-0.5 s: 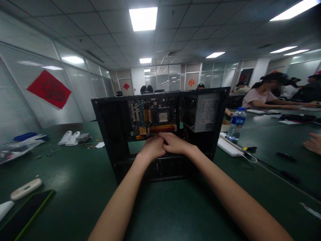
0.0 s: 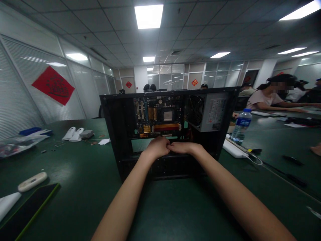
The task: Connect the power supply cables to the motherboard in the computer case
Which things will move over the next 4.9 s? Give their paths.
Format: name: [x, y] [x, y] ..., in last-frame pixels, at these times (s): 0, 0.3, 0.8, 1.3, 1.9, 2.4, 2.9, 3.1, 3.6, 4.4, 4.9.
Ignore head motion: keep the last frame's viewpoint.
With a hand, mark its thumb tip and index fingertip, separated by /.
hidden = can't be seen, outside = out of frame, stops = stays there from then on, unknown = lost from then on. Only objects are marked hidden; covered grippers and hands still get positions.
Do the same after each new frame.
multicolored power cable bundle with black connector: hidden hidden hidden [167, 129] [172, 124] [181, 127] [174, 128] [174, 129] [176, 137] [179, 133] [180, 131]
left hand: [171, 149]/[174, 149] [169, 144]/[173, 146] [173, 143]/[175, 145] [170, 122]/[169, 126] [172, 126]/[167, 110] [183, 136]/[181, 112] [171, 136]/[179, 115] [172, 134]/[180, 117] [171, 138]/[184, 120] [177, 133]/[185, 111] [174, 130]/[184, 112]
right hand: [171, 148]/[171, 153] [177, 156]/[178, 156] [172, 151]/[171, 151] [177, 116]/[174, 120] [191, 106]/[185, 111] [189, 110]/[181, 115] [185, 115]/[180, 120] [180, 118]/[176, 123] [171, 133]/[177, 142] [178, 121]/[180, 133] [179, 119]/[183, 131]

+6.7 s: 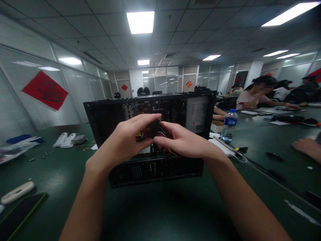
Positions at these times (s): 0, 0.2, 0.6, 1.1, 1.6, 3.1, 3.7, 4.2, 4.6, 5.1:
multicolored power cable bundle with black connector: [159, 131] [159, 133] [159, 135] [158, 136] [157, 135] [161, 136] [162, 137] [162, 136] [161, 137] [165, 142]
left hand: [158, 139]/[165, 118] [159, 141]/[165, 119] [162, 147]/[166, 124] [162, 147]/[164, 126] [160, 146]/[162, 127] [162, 147]/[166, 129] [163, 148]/[167, 130] [163, 148]/[168, 131] [161, 148]/[166, 131] [165, 151]/[167, 132]
right hand: [157, 141]/[157, 140] [158, 142]/[158, 141] [161, 146]/[160, 144] [161, 144]/[159, 144] [161, 144]/[157, 143] [163, 146]/[157, 143] [164, 148]/[158, 146] [160, 148]/[161, 148] [160, 150]/[159, 148] [165, 132]/[167, 142]

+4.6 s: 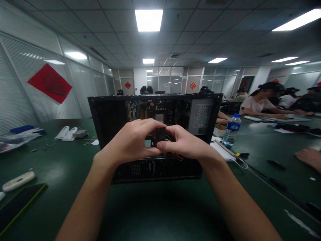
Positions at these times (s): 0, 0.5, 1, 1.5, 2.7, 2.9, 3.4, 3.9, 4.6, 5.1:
multicolored power cable bundle with black connector: [163, 136] [166, 141] [160, 141] [162, 146] [158, 148] stops
left hand: [162, 147]/[168, 131] [166, 150]/[170, 131] [156, 144]/[160, 129] [157, 140]/[156, 140] [161, 144]/[157, 151] [160, 145]/[158, 151] [161, 145]/[158, 151] [160, 144]/[157, 149] stops
right hand: [161, 149]/[160, 147] [168, 131]/[169, 141] [160, 142]/[152, 141] [163, 136]/[159, 135] [168, 143]/[166, 142] [167, 144]/[165, 142] [167, 144]/[166, 143] [167, 144]/[165, 142] stops

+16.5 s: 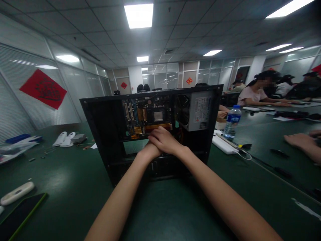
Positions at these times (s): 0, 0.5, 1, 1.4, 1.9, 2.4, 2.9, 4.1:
multicolored power cable bundle with black connector: hidden hidden hidden hidden hidden hidden [160, 145] [162, 130]
right hand: [152, 138]/[154, 142] [156, 133]/[156, 138] [156, 132]/[156, 139] [162, 128]/[159, 133] [175, 157]/[172, 156] unknown

